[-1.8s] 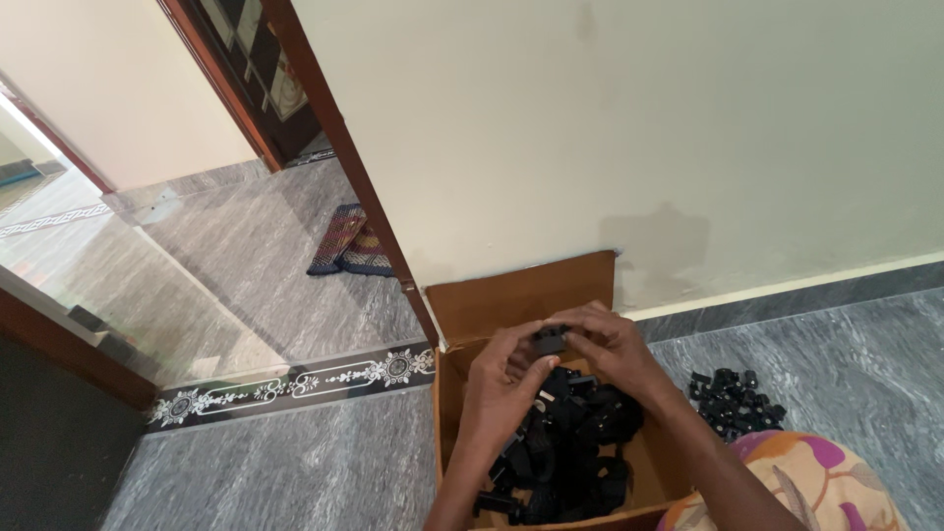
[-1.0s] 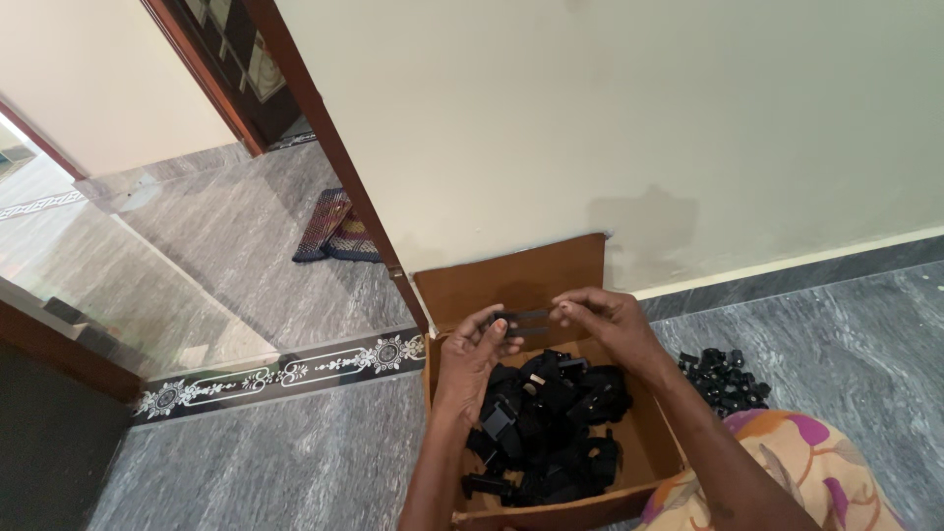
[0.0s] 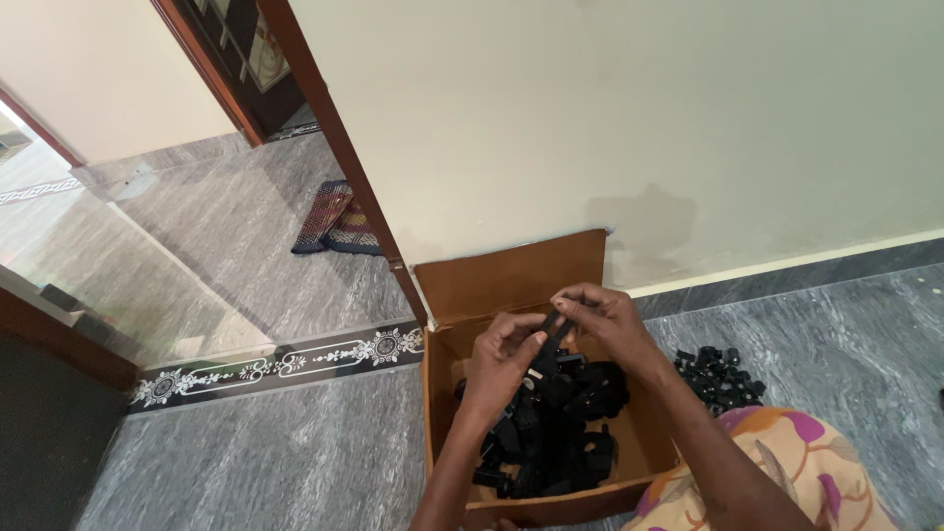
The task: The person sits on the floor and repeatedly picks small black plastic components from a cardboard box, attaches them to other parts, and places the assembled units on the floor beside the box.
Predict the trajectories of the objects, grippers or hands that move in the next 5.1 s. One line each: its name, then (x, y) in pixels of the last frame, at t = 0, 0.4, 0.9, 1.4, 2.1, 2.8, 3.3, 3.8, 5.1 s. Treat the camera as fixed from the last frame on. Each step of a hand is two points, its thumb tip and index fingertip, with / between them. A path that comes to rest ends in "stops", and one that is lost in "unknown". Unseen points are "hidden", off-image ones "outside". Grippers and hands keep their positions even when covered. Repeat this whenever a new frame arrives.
black two-pronged plastic clip: (549, 345) (547, 340) (540, 331) (544, 336) (533, 322) (546, 328) (551, 324) (551, 327) (554, 349)
left hand: (543, 336)/(546, 321) (544, 340)/(544, 317) (537, 334)/(539, 321) (535, 325)/(540, 331) (516, 315)/(521, 315) (532, 325)/(536, 316) (544, 336)/(545, 315) (540, 334)/(545, 318) (540, 335)/(543, 338)
right hand: (565, 303)/(552, 301) (565, 303)/(552, 299) (551, 321)/(545, 316) (564, 304)/(554, 308) (550, 342)/(536, 304) (562, 321)/(549, 307) (568, 318)/(554, 304) (566, 324)/(553, 308) (566, 346)/(550, 341)

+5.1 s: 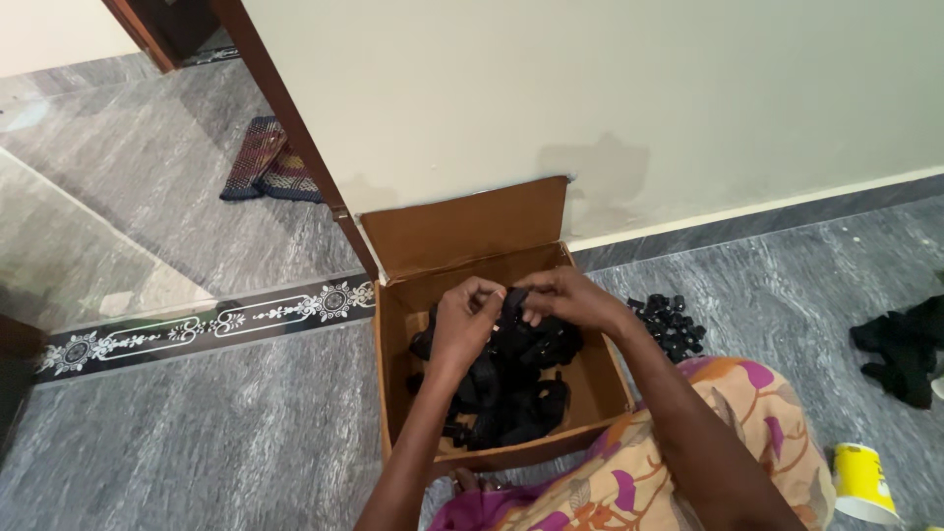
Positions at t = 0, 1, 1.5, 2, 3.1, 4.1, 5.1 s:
small black plastic part with metal ring: hidden (606, 329) (606, 329) hidden (554, 273) stops
left hand: (499, 291)/(503, 294) (561, 295)/(562, 294) (559, 273)/(560, 276) (541, 261)/(541, 261) (551, 284)/(548, 269) (553, 288)/(547, 270) (544, 278)/(552, 252)
right hand: (525, 300)/(509, 296) (675, 291)/(677, 292) (604, 321)/(600, 315) (598, 319)/(603, 321) (572, 265)/(561, 267) (568, 276)/(555, 254) (568, 274)/(556, 257)

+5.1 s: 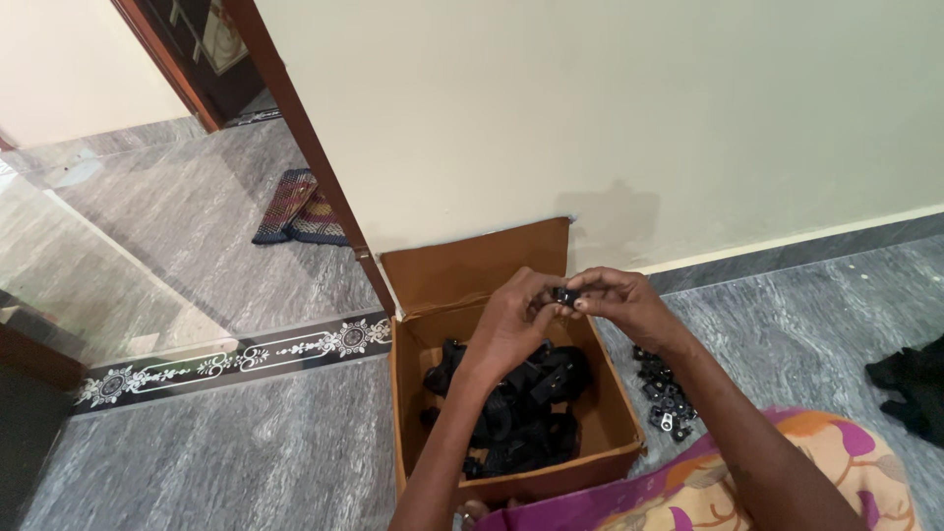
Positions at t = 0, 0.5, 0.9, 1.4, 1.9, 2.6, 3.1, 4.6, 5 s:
left hand: (557, 306)/(565, 281) (564, 308)/(570, 287) (561, 309)/(560, 299) (563, 308)/(554, 302) (563, 310)/(559, 285) (562, 310)/(556, 292) (555, 305)/(554, 293) (558, 303)/(549, 286) (554, 306)/(545, 288)

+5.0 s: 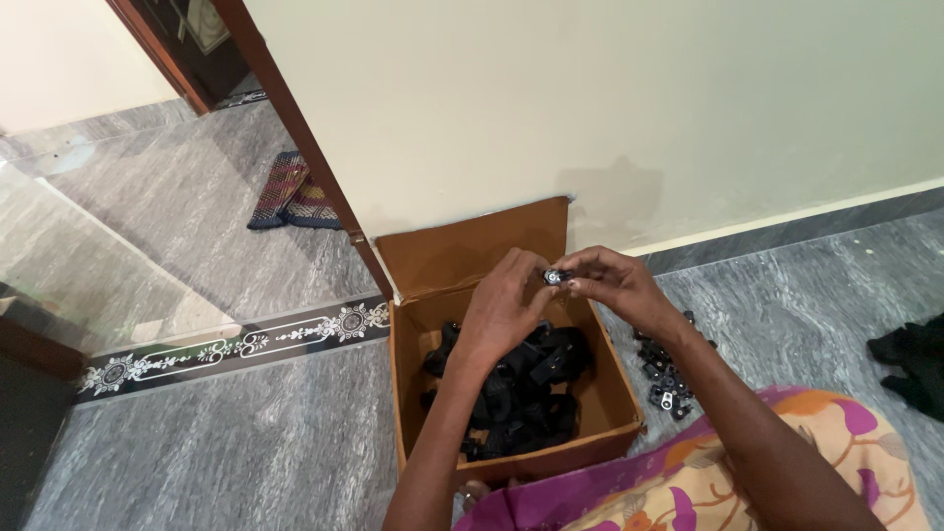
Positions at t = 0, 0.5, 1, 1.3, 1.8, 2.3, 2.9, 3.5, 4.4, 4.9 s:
right hand: (573, 286)/(564, 268) (575, 284)/(567, 261) (574, 282)/(567, 245) (572, 279)/(563, 253) (572, 282)/(561, 256) (571, 285)/(562, 261) (579, 277)/(575, 250) (565, 290)/(557, 263) stops

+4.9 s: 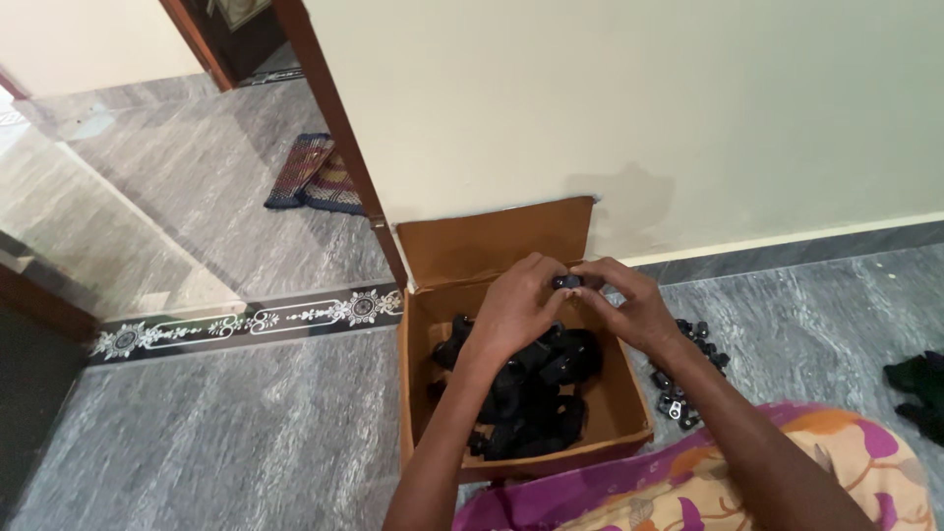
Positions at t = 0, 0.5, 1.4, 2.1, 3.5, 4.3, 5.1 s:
small black plastic part with metal ring: (568, 282) (565, 285) (543, 293) (555, 291) stops
left hand: (567, 292)/(562, 279) (564, 293)/(555, 280) (536, 302)/(534, 274) (546, 299)/(547, 281) (554, 302)/(550, 289) stops
right hand: (578, 294)/(574, 268) (572, 299)/(567, 277) (558, 301)/(553, 284) (572, 306)/(567, 286) (573, 303)/(574, 280) (571, 302)/(573, 286) (573, 304)/(571, 289)

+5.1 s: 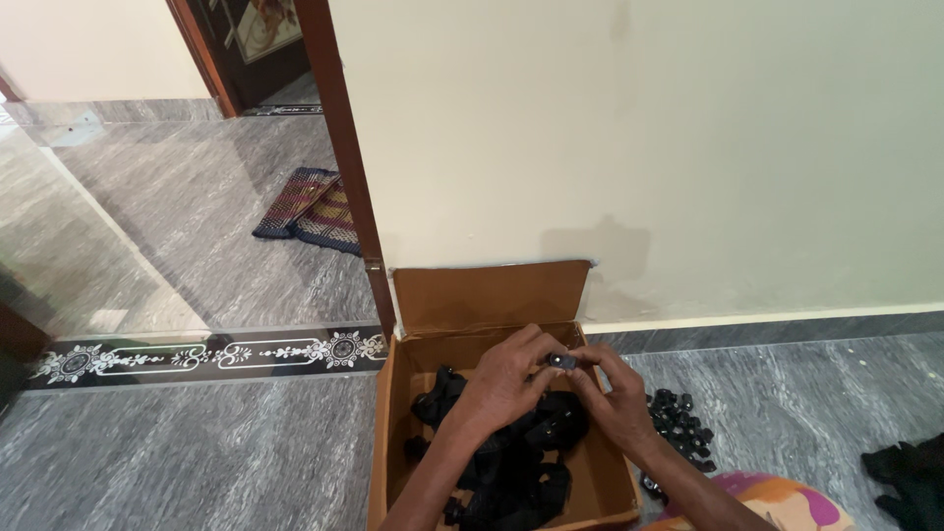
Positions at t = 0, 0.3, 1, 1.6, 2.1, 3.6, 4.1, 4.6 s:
small black plastic part with metal ring: (562, 361) (566, 359) (577, 355) (585, 361) (625, 357) hidden hidden hidden
left hand: (556, 372)/(559, 357) (562, 369)/(560, 355) (554, 364)/(556, 351) (446, 452)/(437, 434) (551, 473)/(540, 467) (537, 416)/(520, 396) (550, 433)/(535, 402) (571, 400)/(561, 375)
right hand: (572, 372)/(572, 355) (574, 371)/(577, 355) (571, 366)/(575, 351) (573, 364)/(572, 354) (623, 350)/(621, 343) (645, 403)/(638, 395) (637, 401)/(634, 392) (631, 419)/(628, 411)

